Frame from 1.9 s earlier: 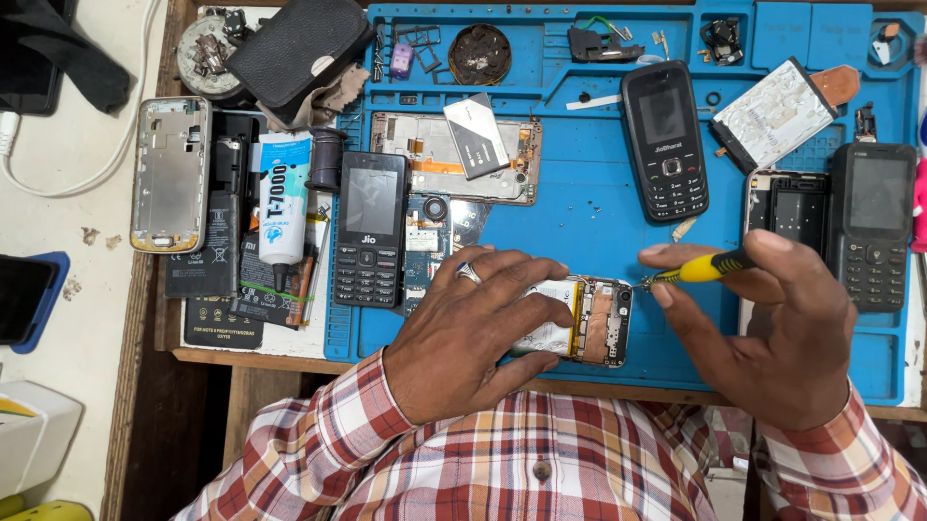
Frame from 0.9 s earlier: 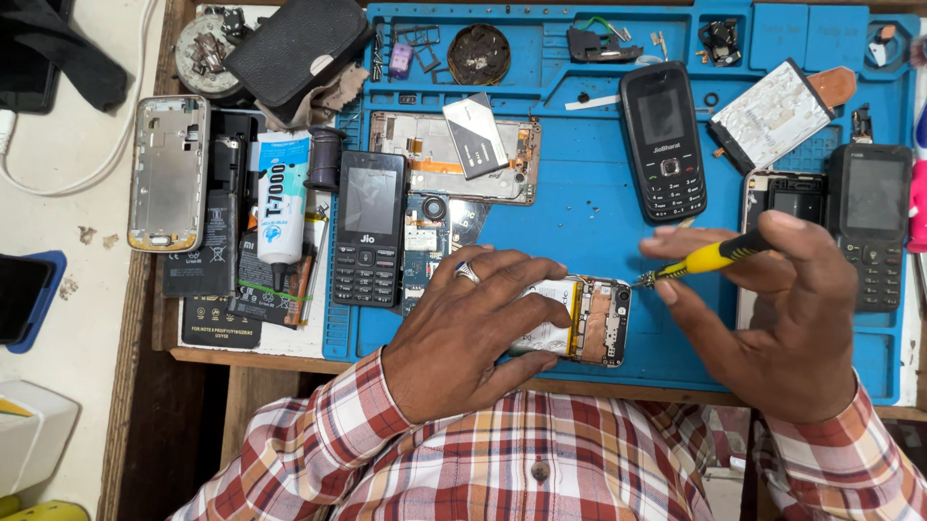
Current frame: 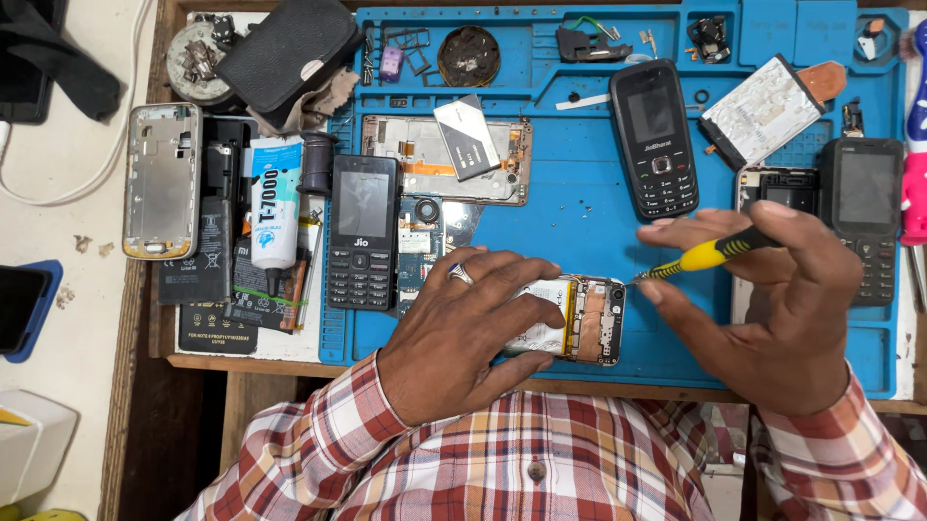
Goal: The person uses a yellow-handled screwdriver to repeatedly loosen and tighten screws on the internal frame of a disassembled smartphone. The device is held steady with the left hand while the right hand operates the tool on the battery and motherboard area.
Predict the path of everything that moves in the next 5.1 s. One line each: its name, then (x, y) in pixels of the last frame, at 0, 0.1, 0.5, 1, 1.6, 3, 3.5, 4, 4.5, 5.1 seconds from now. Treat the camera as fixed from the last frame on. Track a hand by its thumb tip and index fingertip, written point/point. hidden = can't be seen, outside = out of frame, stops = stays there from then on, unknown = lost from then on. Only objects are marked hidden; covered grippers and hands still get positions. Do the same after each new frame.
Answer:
yellow and black screwdriver: (702, 256) (704, 257) (695, 264) (691, 265) (692, 255) (684, 264) (691, 263) (687, 267) (688, 264) (689, 274)
right hand: (652, 277)/(754, 205) (663, 273)/(767, 206) (651, 288)/(738, 215) (642, 284)/(720, 218) (647, 281)/(736, 213) (646, 290)/(710, 216) (656, 283)/(748, 214) (650, 289)/(727, 224) (649, 283)/(746, 234) (645, 283)/(739, 258)

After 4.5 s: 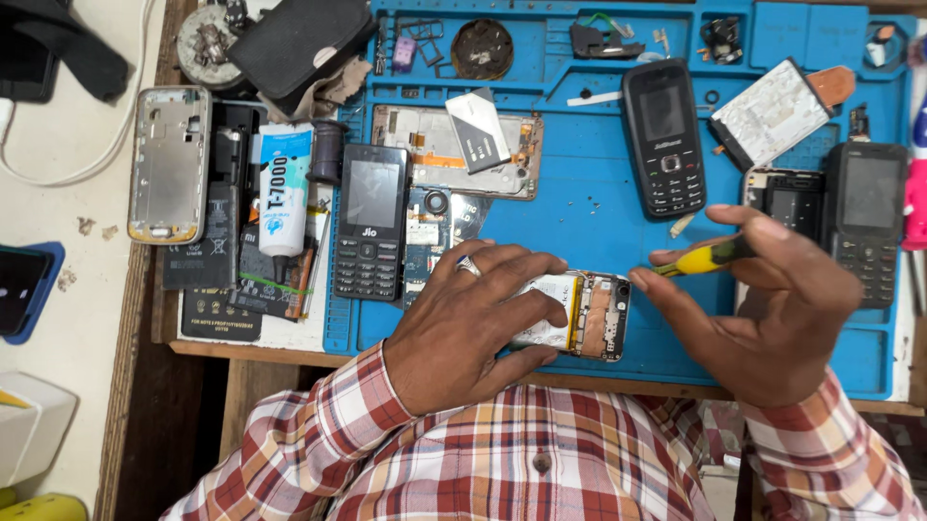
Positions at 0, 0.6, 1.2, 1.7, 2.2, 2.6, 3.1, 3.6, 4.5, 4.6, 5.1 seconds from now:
yellow and black screwdriver: (697, 259) (697, 269) (693, 275) (705, 269) (712, 260) (754, 235) (605, 186) (696, 225) (651, 256) (641, 275) (682, 281)
opened smartphone with white battery: (555, 311) (547, 314) (545, 316) (547, 315) (556, 310) (549, 314) (539, 318) (530, 325) (527, 317) (526, 316) (537, 310)
left hand: (541, 362)/(549, 322) (540, 365)/(544, 326) (537, 368)/(537, 336) (539, 369)/(534, 339) (551, 361)/(546, 337) (545, 363)/(541, 337) (535, 368)/(526, 342) (538, 353)/(537, 294) (535, 340)/(526, 326) (531, 337)/(525, 324) (542, 349)/(532, 298)
right hand: (654, 278)/(759, 230) (651, 278)/(751, 253) (645, 276)/(743, 253) (651, 277)/(773, 247) (669, 280)/(798, 233) (687, 256)/(833, 192) (579, 212)/(648, 136) (646, 257)/(764, 158) (608, 289)/(724, 197) (595, 303)/(709, 226) (635, 295)/(757, 234)

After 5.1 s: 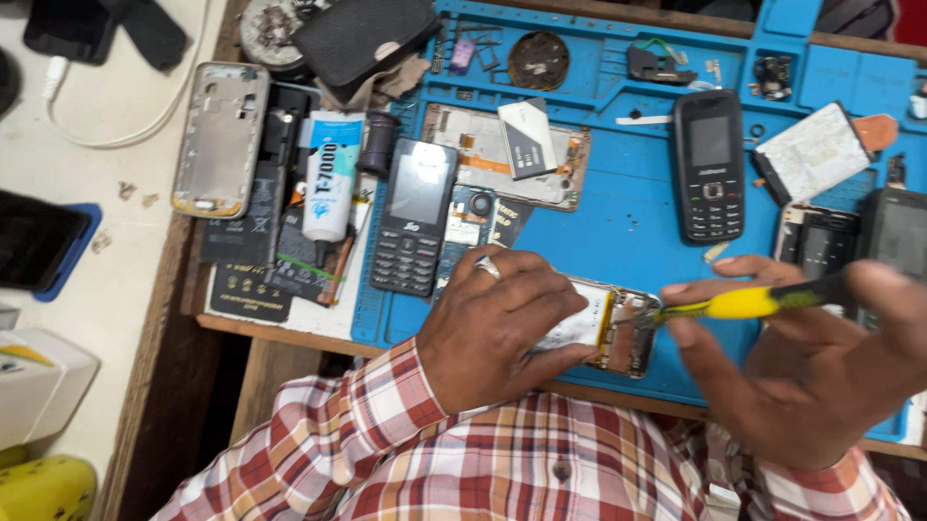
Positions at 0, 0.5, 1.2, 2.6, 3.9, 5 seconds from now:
yellow and black screwdriver: (742, 302) (796, 270) (761, 268) (771, 235) (812, 241) (802, 253)
opened smartphone with white battery: (581, 318) (587, 320) (588, 322) (590, 321) (585, 299) (589, 316)
left hand: (583, 358)/(577, 306) (593, 377)/(604, 287) (597, 378)/(600, 294) (599, 378)/(596, 297) (590, 348)/(588, 283) (588, 349)/(589, 286)
right hand: (685, 312)/(832, 263) (740, 292)/(881, 240) (713, 287)/(840, 229) (734, 262)/(851, 185) (770, 256)/(770, 250) (779, 278)/(758, 268)

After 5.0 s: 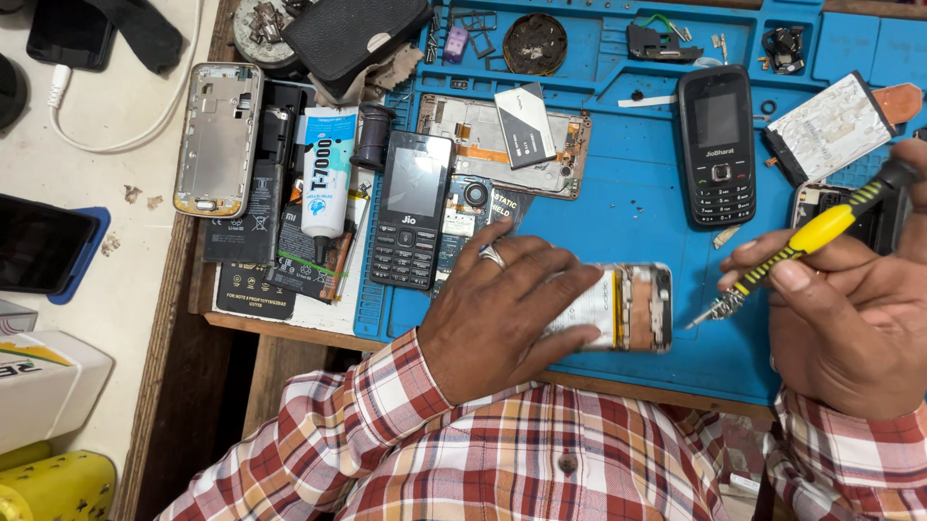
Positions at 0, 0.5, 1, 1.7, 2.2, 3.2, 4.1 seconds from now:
yellow and black screwdriver: (814, 234) (799, 210) (668, 179) (701, 238) (712, 269) (712, 283) (716, 291)
opened smartphone with white battery: (591, 305) (587, 328) (579, 329) (570, 331) (577, 328) stops
left hand: (591, 339)/(591, 274) (586, 365)/(588, 301) (576, 364)/(581, 304) (569, 337)/(569, 312) (572, 325)/(559, 314) stops
right hand: (790, 261)/(768, 251) (740, 229)/(765, 198) (655, 195)/(730, 144) (681, 260)/(772, 178) (682, 285)/(804, 218) (681, 296)/(808, 239) (684, 300)/(810, 246)

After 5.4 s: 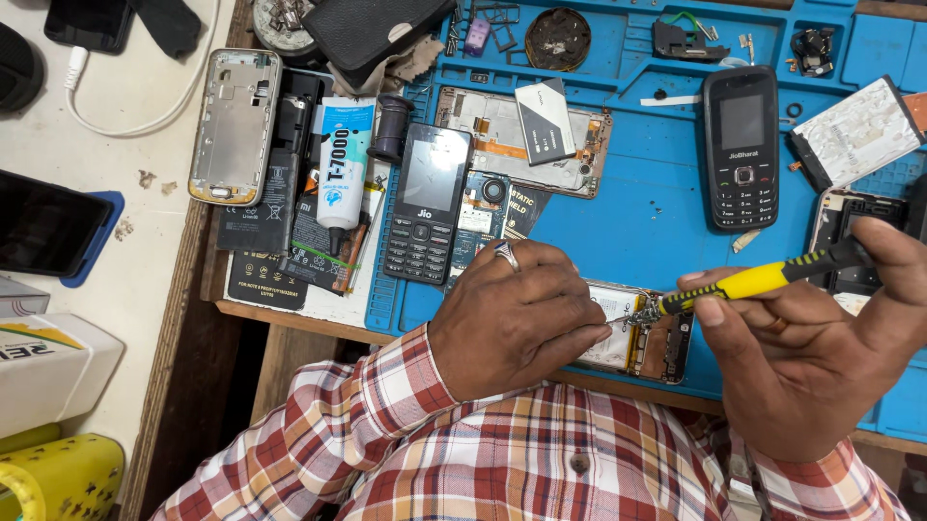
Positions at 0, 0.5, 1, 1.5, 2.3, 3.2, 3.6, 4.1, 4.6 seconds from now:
yellow and black screwdriver: (749, 282) (794, 272) (860, 241) (839, 243) (814, 248) (782, 259) (781, 249) stops
opened smartphone with white battery: (610, 329) (612, 328) (613, 290) (611, 296) stops
left hand: (600, 341)/(594, 320) (608, 368)/(602, 303) (608, 340)/(603, 278) (601, 346)/(600, 294) stops
right hand: (719, 299)/(849, 234) (757, 283)/(912, 224) (814, 261)/outside (799, 262)/outside (778, 257)/outside (741, 263)/(872, 222) (728, 262)/(861, 201) (717, 266)/(853, 215) (722, 260)/(852, 204)

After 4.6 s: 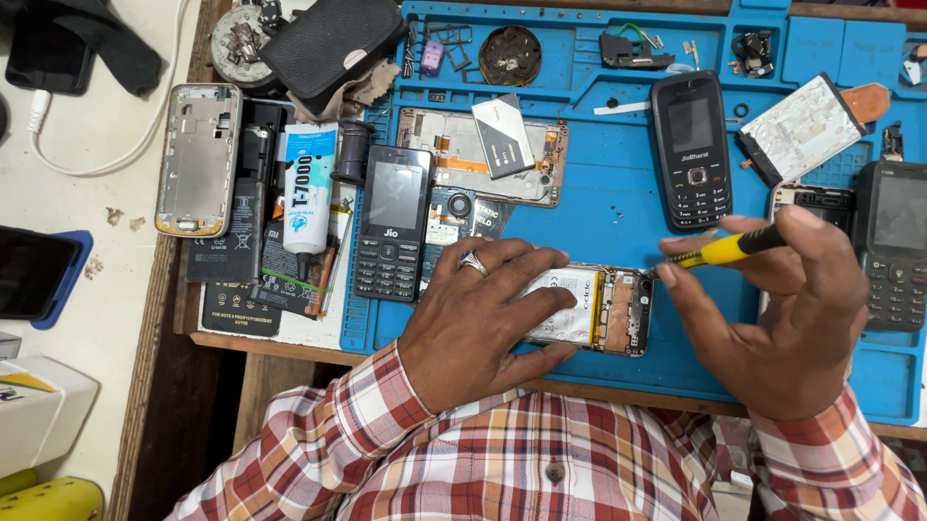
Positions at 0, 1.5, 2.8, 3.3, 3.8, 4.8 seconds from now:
left hand: (569, 352)/(562, 305) (572, 352)/(567, 301) (581, 352)/(569, 301) stops

